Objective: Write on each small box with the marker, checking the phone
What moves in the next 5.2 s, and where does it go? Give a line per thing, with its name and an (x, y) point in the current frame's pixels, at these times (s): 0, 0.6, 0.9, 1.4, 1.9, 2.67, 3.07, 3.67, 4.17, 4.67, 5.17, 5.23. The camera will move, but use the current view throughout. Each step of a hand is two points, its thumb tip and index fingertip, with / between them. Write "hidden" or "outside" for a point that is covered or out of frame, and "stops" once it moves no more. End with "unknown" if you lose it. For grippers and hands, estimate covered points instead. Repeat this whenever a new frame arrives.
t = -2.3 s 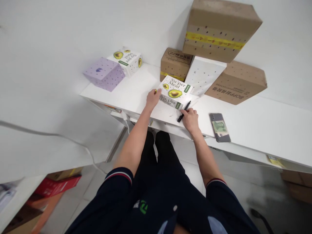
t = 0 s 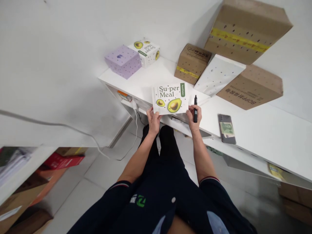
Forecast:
white Super Meal avocado box: (170, 98) (174, 98) (179, 97) (177, 97) (171, 101) (172, 96) (173, 93) (173, 96) (172, 99) (167, 100) stops
black marker: (195, 109) (196, 109) (196, 110) (195, 109) (196, 109) (200, 102) (193, 104) (197, 107) (195, 106) (183, 93) (179, 96) (179, 96)
left hand: (157, 110)/(154, 107) (163, 112)/(157, 106) (175, 116)/(166, 108) (173, 113)/(162, 104) (160, 108)/(155, 107) (152, 98)/(154, 97) (156, 96)/(157, 95) (160, 107)/(154, 96) (162, 104)/(158, 99) (160, 105)/(161, 101) stops
right hand: (187, 111)/(192, 107) (190, 110)/(193, 107) (190, 111)/(192, 107) (190, 111)/(192, 107) (189, 109)/(193, 107) (194, 103)/(197, 98) (187, 105)/(190, 102) (191, 106)/(193, 103) (191, 104)/(192, 102) (174, 90)/(177, 90) (169, 93)/(169, 92) (169, 93)/(170, 94)

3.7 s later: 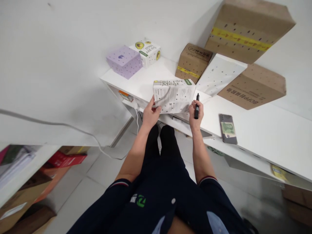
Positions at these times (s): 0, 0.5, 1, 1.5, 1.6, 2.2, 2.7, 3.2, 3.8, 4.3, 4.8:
white Super Meal avocado box: (174, 96) (172, 99) (168, 99) (167, 99) (167, 99) (168, 97) (168, 97) (172, 99) stops
black marker: (197, 107) (194, 105) (178, 91) (174, 94) (175, 94) (173, 93) (175, 93) (199, 102) (188, 106) stops
smartphone with banknote in case: (228, 129) (228, 129) (228, 129) (228, 129) (228, 129) (228, 129) (228, 129) (228, 129) (228, 129) (227, 125) (213, 127)
left hand: (160, 107)/(155, 96) (162, 104)/(159, 99) (160, 105)/(162, 101) stops
right hand: (191, 106)/(194, 102) (191, 104)/(192, 102) (174, 90)/(177, 90) (169, 93)/(169, 92) (169, 93)/(170, 94) (168, 94)/(169, 97) (169, 93)/(170, 96) (199, 99)/(199, 92) (204, 112)/(207, 105) (218, 122)/(231, 119) (221, 123)/(211, 118)

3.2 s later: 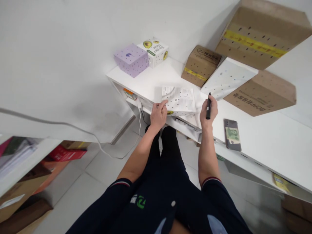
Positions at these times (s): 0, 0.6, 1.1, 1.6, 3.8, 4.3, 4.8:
white Super Meal avocado box: (178, 101) (177, 101) (177, 101) (177, 101) (170, 96) (177, 101) (177, 100)
black marker: (209, 106) (196, 109) stops
smartphone with banknote in case: (233, 135) (233, 135) (231, 130) (219, 133) (184, 117) (237, 125) (237, 128)
right hand: (205, 102)/(205, 95) (209, 116)/(213, 109) (223, 127)/(236, 125) (227, 128)/(216, 122) (193, 113)/(179, 110) (230, 127)/(244, 121) (230, 129)/(242, 125)

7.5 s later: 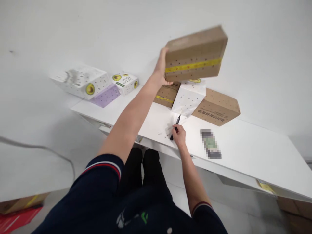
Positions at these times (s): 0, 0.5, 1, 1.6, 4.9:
black marker: (175, 127) (172, 130) (176, 130) (171, 131) (171, 131)
long dotted cardboard box with yellow tape: (195, 55) (139, 125) (143, 126) (141, 123) (148, 123)
left hand: (164, 45)/(170, 58) (118, 128)/(119, 125) (116, 128)/(122, 126) (118, 135)/(120, 129) (123, 148)/(117, 133)
right hand: (174, 129)/(172, 126) (174, 129)/(173, 126) (179, 127)/(178, 125) (165, 132)/(162, 129) (173, 131)/(168, 129)

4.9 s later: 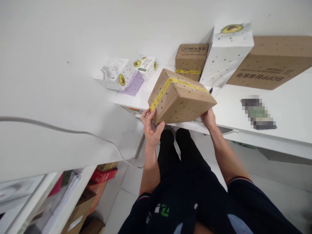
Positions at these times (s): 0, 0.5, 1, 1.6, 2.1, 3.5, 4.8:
black marker: (211, 92) (211, 92) (211, 92) (211, 92) (211, 92) hidden (162, 51)
long dotted cardboard box with yellow tape: (180, 98) (161, 103) (154, 105) (163, 99) (172, 93) (165, 88) (158, 87)
left hand: (163, 123)/(155, 110) (144, 119)/(143, 116) (139, 120)/(142, 118) (150, 117)/(151, 118) (162, 118)/(152, 112) (163, 100)/(161, 92) (164, 100)/(162, 92)
right hand: (206, 103)/(199, 102) (196, 108)/(185, 105) (184, 122)/(173, 114) (176, 124)/(180, 105) (174, 122)/(184, 88) unknown

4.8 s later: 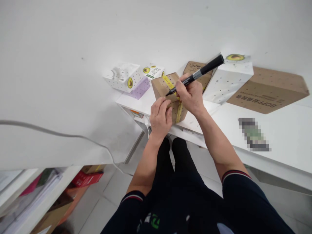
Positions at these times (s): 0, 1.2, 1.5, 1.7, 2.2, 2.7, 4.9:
black marker: (196, 75) (202, 116) (200, 116) (200, 116) (200, 116) (200, 116) hidden
smartphone with banknote in case: (253, 134) (253, 134) (253, 134) (249, 130) (246, 131) (207, 135) (186, 120)
long dotted cardboard box with yellow tape: (168, 96) (175, 97) (175, 97) (174, 97) (175, 97) (175, 97) (168, 88)
right hand: (175, 79)/(177, 86) (203, 114)/(198, 109) (220, 116)/(226, 108) (234, 125)/(251, 120) (237, 127)/(254, 123) (217, 128)/(200, 124) (198, 108)/(177, 106)

